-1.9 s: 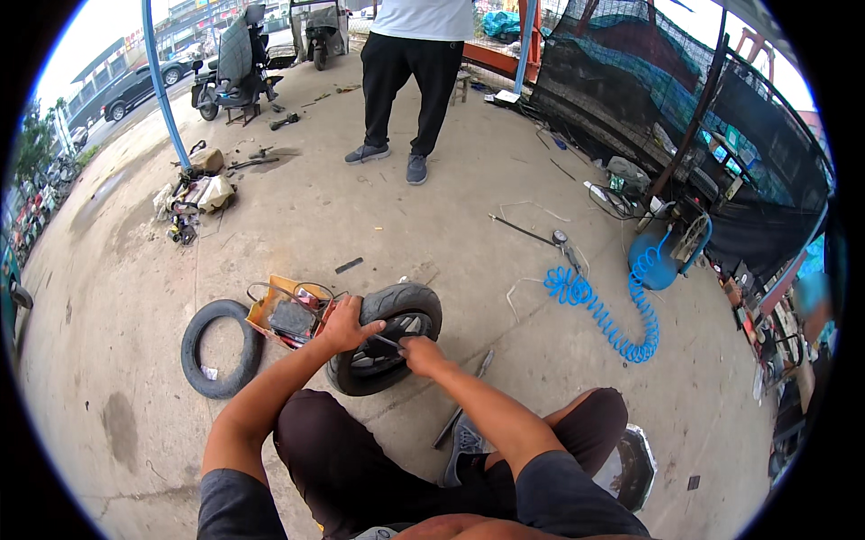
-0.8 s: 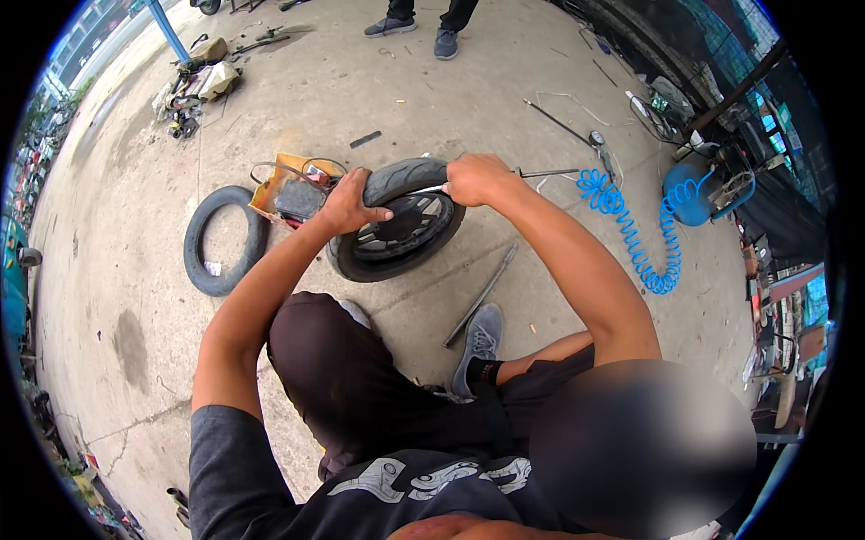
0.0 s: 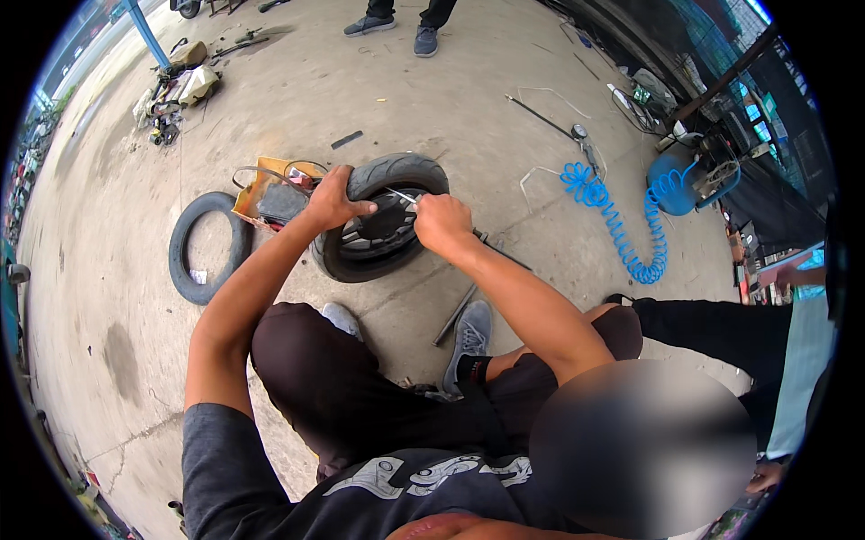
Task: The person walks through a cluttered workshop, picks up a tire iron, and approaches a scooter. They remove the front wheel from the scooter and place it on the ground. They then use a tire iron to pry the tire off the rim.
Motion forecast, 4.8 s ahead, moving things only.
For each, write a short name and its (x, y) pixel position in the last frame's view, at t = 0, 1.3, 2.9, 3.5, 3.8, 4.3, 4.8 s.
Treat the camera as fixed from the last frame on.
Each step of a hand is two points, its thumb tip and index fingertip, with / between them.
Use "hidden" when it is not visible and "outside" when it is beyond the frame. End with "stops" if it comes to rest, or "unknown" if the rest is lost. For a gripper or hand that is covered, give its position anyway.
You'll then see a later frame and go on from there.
worn black treaded tire: (380, 217) (376, 219) (402, 208) (379, 236) (373, 236) (378, 238) (389, 248)
black scooter wheel rim: (383, 223) (378, 226) (409, 215) (381, 244) (378, 244) (383, 247) (391, 266)
steel tire iron with collar: (453, 225) (492, 241) (472, 154) (477, 171) (523, 142) (541, 144) (483, 118)
left hand: (372, 208)/(352, 173) (359, 213)/(337, 178) (353, 263)/(334, 220) (355, 246)/(344, 204) (354, 247)/(340, 210) (355, 254)/(342, 218) (356, 274)/(355, 237)
right hand: (422, 211)/(426, 217) (474, 209)/(479, 223) (437, 187)/(439, 156) (458, 117)/(450, 151) (505, 116)/(512, 140) (528, 138)/(525, 140) (484, 120)/(467, 106)

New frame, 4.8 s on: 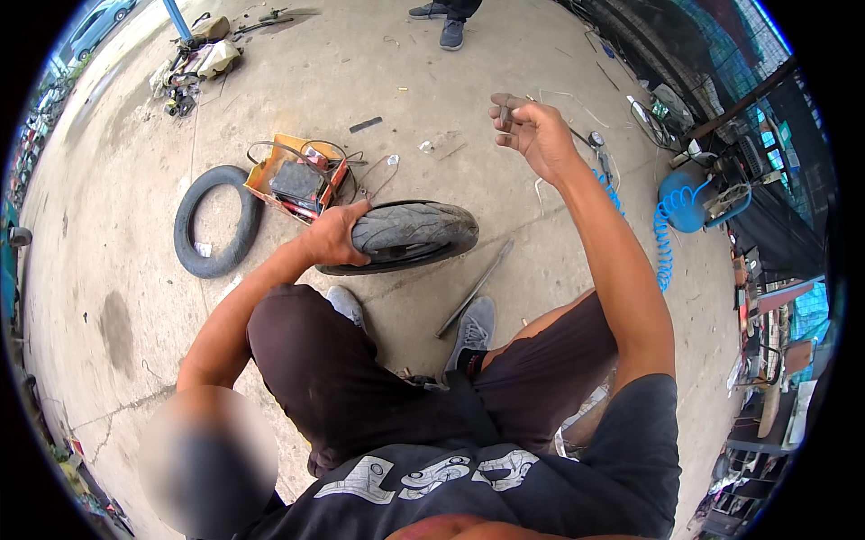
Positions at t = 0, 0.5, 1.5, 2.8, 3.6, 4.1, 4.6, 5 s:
worn black treaded tire: (403, 235) (409, 247) (409, 246) (412, 260) (402, 265) (410, 256) (415, 248) (417, 244)
black scooter wheel rim: (403, 252) (409, 221) (405, 221) (404, 231) (401, 229) (409, 219) (414, 210) (418, 207)
steel tire iron with collar: (508, 113) (446, 110) (423, 156) (453, 189) (483, 274) (475, 291) (472, 286) (471, 283)
left hand: (366, 258)/(369, 221) (366, 273)/(370, 238) (368, 270)/(374, 232) (372, 282)/(380, 242) (383, 277)/(390, 233) (387, 270)/(398, 224) (394, 258)/(402, 216) (395, 259)/(406, 206)
right hand: (509, 116)/(494, 100) (439, 135)/(440, 124) (405, 178)/(409, 180) (424, 187)/(424, 214) (460, 276)/(465, 272) (455, 280)/(460, 275) (455, 275)/(460, 273) (453, 271)/(460, 268)

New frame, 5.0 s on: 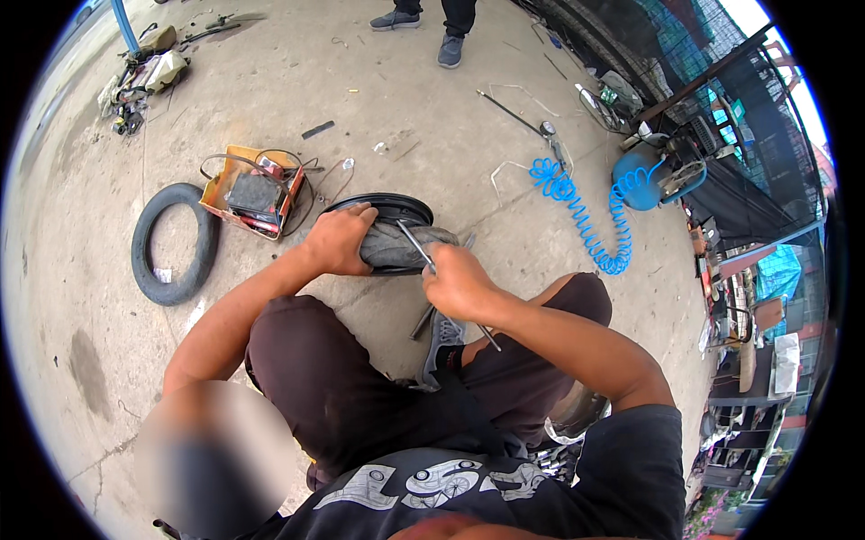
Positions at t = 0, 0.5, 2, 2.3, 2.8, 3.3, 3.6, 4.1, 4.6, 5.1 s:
worn black treaded tire: (387, 248) (374, 248) (378, 239) (372, 236) (359, 238) (366, 241) (366, 240) (363, 242) stops
black scooter wheel rim: (384, 211) (389, 210) (396, 199) (394, 196) (393, 200) (397, 200) (394, 198) (394, 182) (363, 166) (357, 177)
steel tire iron with collar: (447, 282) (452, 278) (436, 254) (438, 244) (425, 234) (429, 238) (427, 240) (424, 237) (433, 238) (435, 253)
left hand: (366, 265)/(371, 210) (383, 214)/(370, 175) (388, 205)/(361, 187) (387, 205)/(362, 182) (378, 203)/(367, 184) (379, 204)/(370, 180) (372, 200)/(368, 175) (376, 177)/(369, 156) (355, 169)/(345, 145) (345, 175)/(336, 148)
right hand: (428, 272)/(434, 268) (439, 268)/(441, 267) (433, 260)/(430, 252) (432, 248)/(429, 244) (424, 240)/(422, 239) (427, 246)/(425, 243) (424, 245)/(424, 243) (423, 250)/(424, 218) (427, 247)/(432, 222) (403, 253)/(421, 252)

